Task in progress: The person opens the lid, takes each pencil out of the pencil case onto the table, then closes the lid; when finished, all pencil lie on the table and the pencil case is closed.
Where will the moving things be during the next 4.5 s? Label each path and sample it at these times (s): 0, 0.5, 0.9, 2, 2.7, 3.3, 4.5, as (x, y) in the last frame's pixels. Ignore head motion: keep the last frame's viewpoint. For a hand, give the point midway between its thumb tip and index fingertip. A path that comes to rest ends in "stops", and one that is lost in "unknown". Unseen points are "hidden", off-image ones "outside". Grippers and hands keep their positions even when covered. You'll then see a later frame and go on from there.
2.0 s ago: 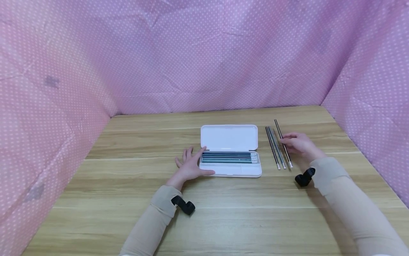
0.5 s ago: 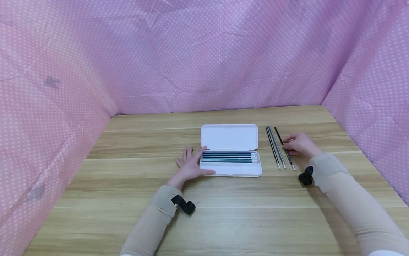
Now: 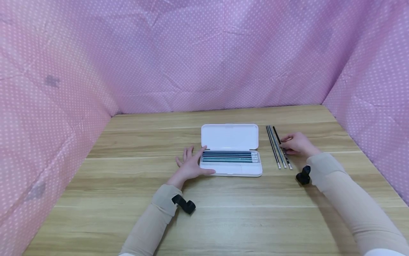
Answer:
right hand: (280, 144) (279, 144) (279, 143) (272, 140) (245, 145) (229, 154) (229, 160)

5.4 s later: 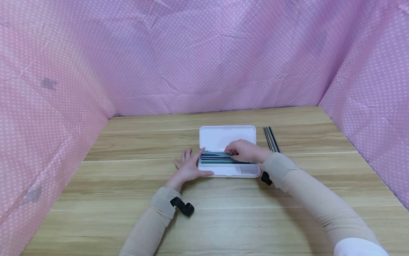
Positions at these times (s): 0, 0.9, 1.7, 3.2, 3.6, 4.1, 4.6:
grey-green striped pencil: (229, 155) (231, 146) (256, 143) (287, 147) (286, 148) (283, 148) (282, 147)
right hand: (226, 157) (231, 148) (256, 142) (285, 144) (284, 146) (282, 145) (280, 145)

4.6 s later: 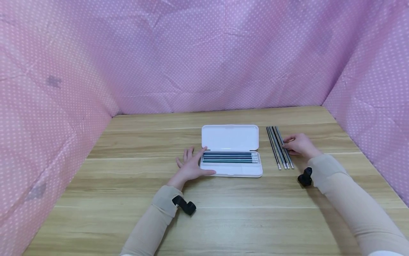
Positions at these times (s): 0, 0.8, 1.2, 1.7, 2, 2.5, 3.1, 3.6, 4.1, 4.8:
right hand: (283, 145) (283, 145) (284, 144) (272, 143) (265, 142) (245, 149) (234, 157) stops

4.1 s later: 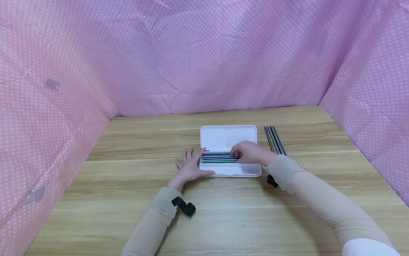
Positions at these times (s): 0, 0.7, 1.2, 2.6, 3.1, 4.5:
teal striped pencil: hidden hidden hidden hidden (229, 158) (258, 137)
right hand: (233, 160) (232, 161) (234, 161) (235, 162) (235, 163) (258, 141)

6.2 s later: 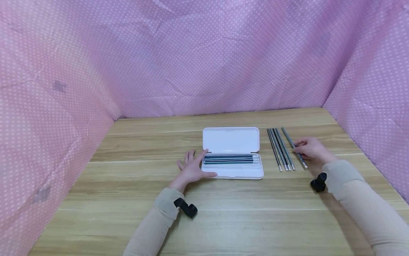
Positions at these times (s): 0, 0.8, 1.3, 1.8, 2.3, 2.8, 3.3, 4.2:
right hand: (294, 149) (292, 150) (290, 150) (289, 150) (289, 146) (271, 144) (243, 151) (233, 162)

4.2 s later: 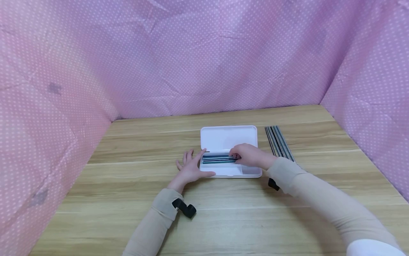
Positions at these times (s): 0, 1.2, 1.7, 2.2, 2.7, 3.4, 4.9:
dark blue striped pencil: hidden hidden (229, 158) (229, 158) (228, 150) (238, 143) (287, 139)
right hand: (231, 161) (232, 163) (232, 165) (230, 164) (229, 154) (239, 148) (286, 140)

